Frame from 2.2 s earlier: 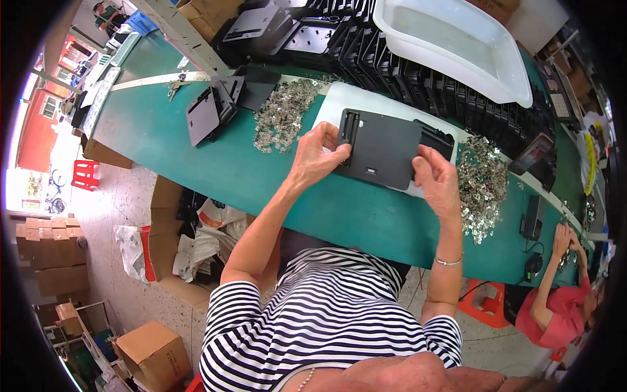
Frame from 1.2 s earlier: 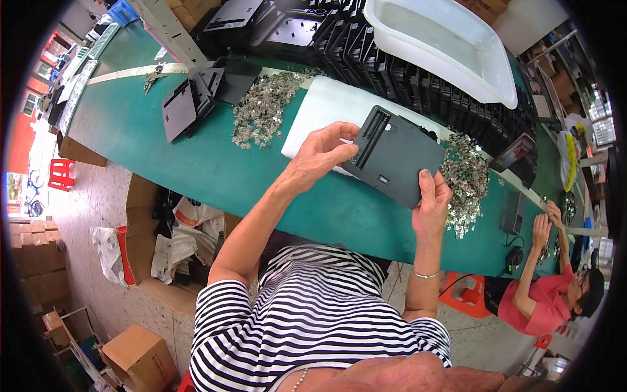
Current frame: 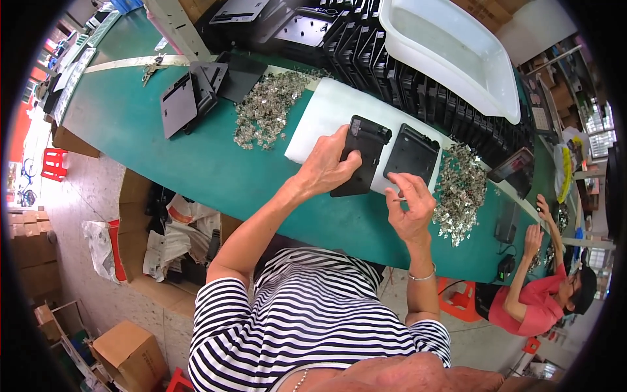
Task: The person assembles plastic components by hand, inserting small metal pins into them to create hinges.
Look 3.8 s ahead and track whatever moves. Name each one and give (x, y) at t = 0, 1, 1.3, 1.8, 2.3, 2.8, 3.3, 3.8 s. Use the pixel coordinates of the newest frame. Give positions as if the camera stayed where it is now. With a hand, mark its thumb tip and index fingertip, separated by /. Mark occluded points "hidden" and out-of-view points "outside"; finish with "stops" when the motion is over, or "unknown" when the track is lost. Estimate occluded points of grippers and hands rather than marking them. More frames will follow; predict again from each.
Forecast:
black plastic hinged plate: (361, 157) (385, 161) (342, 136) (350, 129) (356, 174) (361, 160) (346, 147) (345, 150)
thin metal awl with white handle: (400, 199) (404, 172) (396, 165) (408, 147) (406, 157) (397, 136) (344, 137) (336, 136)
left hand: (355, 151)/(353, 140) (371, 171)/(377, 132) (358, 157)/(370, 119) (364, 161)/(364, 124) (352, 144)/(352, 122) (344, 136)/(334, 133) (327, 140)/(311, 133) (326, 140)/(312, 131)
right hand: (386, 187)/(391, 176) (405, 171)/(400, 167) (402, 157)/(385, 152) (385, 144)/(379, 150) (390, 149)/(384, 159) (401, 140)/(391, 138) (354, 147)/(349, 133) (346, 146)/(341, 132)

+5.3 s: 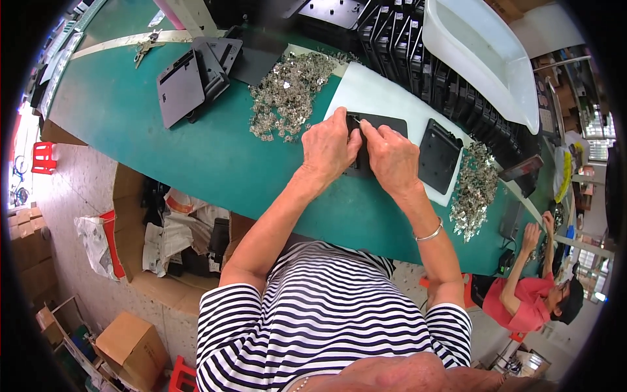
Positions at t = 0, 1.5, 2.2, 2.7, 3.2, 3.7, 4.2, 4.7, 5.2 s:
black plastic hinged plate: (372, 143) (375, 138) (371, 139) (372, 141) (362, 137) (352, 127) (334, 120) (380, 165) (435, 181)
thin metal awl with white handle: (362, 123) hidden (359, 120) (382, 135) (405, 151) (429, 169) (450, 215) (440, 219) (430, 238)
left hand: (355, 133)/(342, 113) (353, 131)/(342, 123) (352, 129)/(340, 108) (351, 132)/(340, 117) (339, 132)/(329, 107) (331, 117)/(318, 96) (318, 108)/(310, 87) (368, 141)/(383, 112) (417, 152)/(416, 130)
right hand: (371, 138)/(367, 124) (362, 131)/(363, 130) (371, 133)/(368, 123) (363, 137)/(366, 123) (344, 135)/(349, 132) (429, 179)/(429, 170) (448, 218)/(446, 211) (437, 217)/(435, 201) (431, 224)/(451, 211)

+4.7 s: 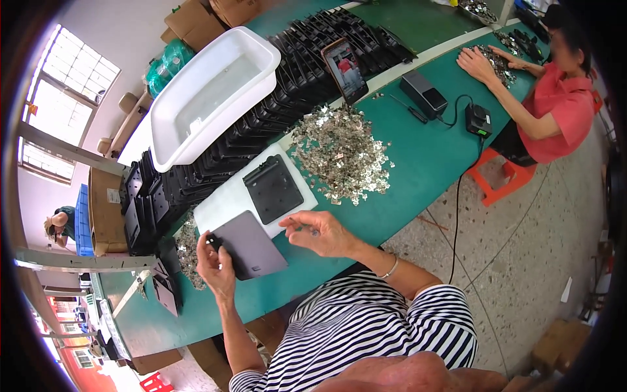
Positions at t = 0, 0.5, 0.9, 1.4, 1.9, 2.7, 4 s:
black plastic hinged plate: (245, 247) (252, 229) (237, 238) (229, 235) (229, 236) (237, 231) (236, 233)
thin metal awl with white handle: (306, 229) (282, 265) (264, 264) (263, 226) (242, 208) (213, 203) (214, 201)
left hand: (220, 250)/(205, 232) (226, 232)/(226, 214) (227, 247)/(224, 226) (221, 243)/(214, 230) (221, 242)/(211, 234) (240, 228)/(215, 219) (236, 230)/(208, 223)
right hand: (291, 237)/(284, 227) (281, 253)/(264, 239) (269, 259)/(250, 248) (264, 234)/(255, 220) (242, 216)/(238, 212) (198, 188)/(207, 206) (198, 171)/(205, 200)

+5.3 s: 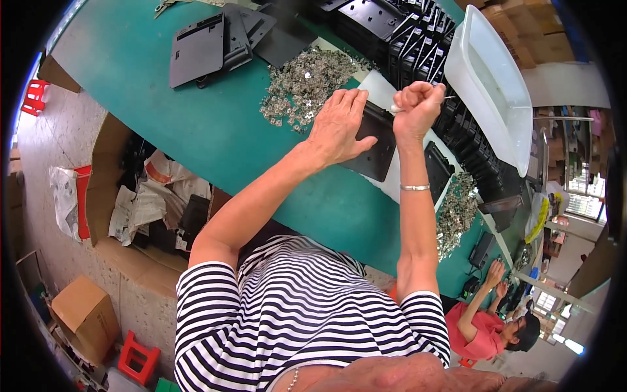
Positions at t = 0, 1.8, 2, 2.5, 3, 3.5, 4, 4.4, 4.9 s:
black plastic hinged plate: (370, 140) (369, 144) (367, 145) (372, 141) (381, 140) (381, 142) (386, 134) (378, 138) (362, 130)
thin metal awl with white handle: (416, 104) (380, 83) (375, 83) (396, 88) (372, 83) (372, 84) (419, 87) (420, 124) (410, 115)
left hand: (369, 137)/(365, 91) (368, 138)/(352, 77) (368, 139)/(352, 80) (370, 138)/(359, 82) (376, 169)/(371, 131) (375, 164)/(373, 133) (375, 165)/(371, 127) (374, 168)/(370, 130) (363, 157)/(367, 120)
right hand: (439, 81)/(407, 89) (397, 60)/(367, 86) (381, 58)/(356, 88) (428, 63)/(392, 79) (384, 43)/(359, 74) (373, 60)/(357, 93) (444, 60)/(413, 83) (419, 117)/(416, 114) (383, 119)/(395, 118)

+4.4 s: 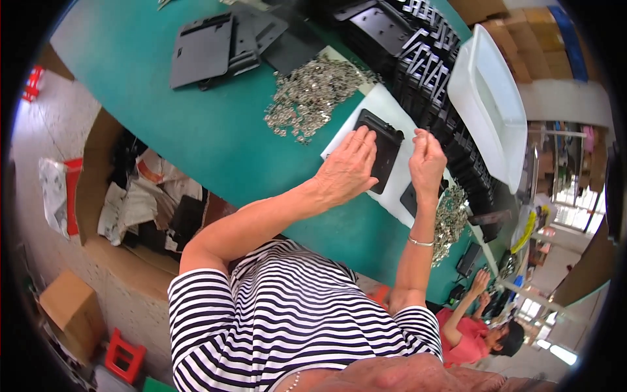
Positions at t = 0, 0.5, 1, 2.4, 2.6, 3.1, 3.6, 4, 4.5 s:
black plastic hinged plate: (378, 151) (366, 144) (448, 204) (426, 177) (443, 190) (497, 80) (472, 58) (481, 60) (481, 60)
black plastic hinged plate: (415, 196) (415, 196) (415, 196) (417, 193) (440, 196) (498, 84) (472, 61) (482, 62) (482, 62)
thin metal awl with white handle: (419, 140) (409, 130) (440, 238) hidden hidden hidden hidden hidden (410, 182)
left hand: (372, 181)/(371, 143) (363, 170)/(370, 134) (413, 166)/(417, 144) (408, 173)/(406, 154) (417, 175)/(418, 152) (380, 164)/(394, 144) (383, 179)/(401, 162) (385, 175)/(402, 162) (217, 83)/(216, 55)
right hand: (420, 133)/(416, 130) (384, 132)/(395, 132) (458, 217)/(459, 211) (435, 189)/(427, 185) (452, 197)/(448, 190) (500, 72)/(506, 80) (481, 31)/(475, 49) (498, 39)/(495, 62) (401, 168)/(395, 165)

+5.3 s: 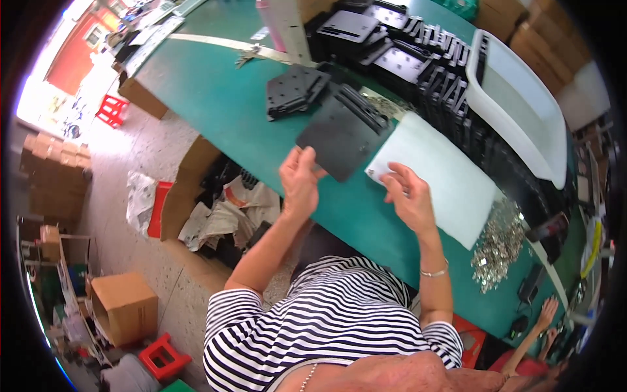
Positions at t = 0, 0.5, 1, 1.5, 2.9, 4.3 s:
thin metal awl with white handle: (404, 191) (437, 192) (464, 192) (485, 193) (434, 239) (502, 219)
black plastic hinged plate: (343, 132) (447, 179) (453, 182) (459, 188) (470, 197) (470, 197)
black plastic hinged plate: (293, 91) (293, 91) (291, 84) (326, 113) (413, 188) (416, 167)
left hand: (307, 148)/(315, 152) (284, 110)/(272, 98) (279, 108)/(288, 93) (302, 112)/(307, 101) (437, 148)/(436, 137) (410, 182)/(416, 148)
right hand: (390, 179)/(391, 170) (456, 186)/(460, 198) (463, 191)/(461, 197) (468, 196)/(467, 200) (433, 206)/(425, 206) (495, 219)/(500, 224)

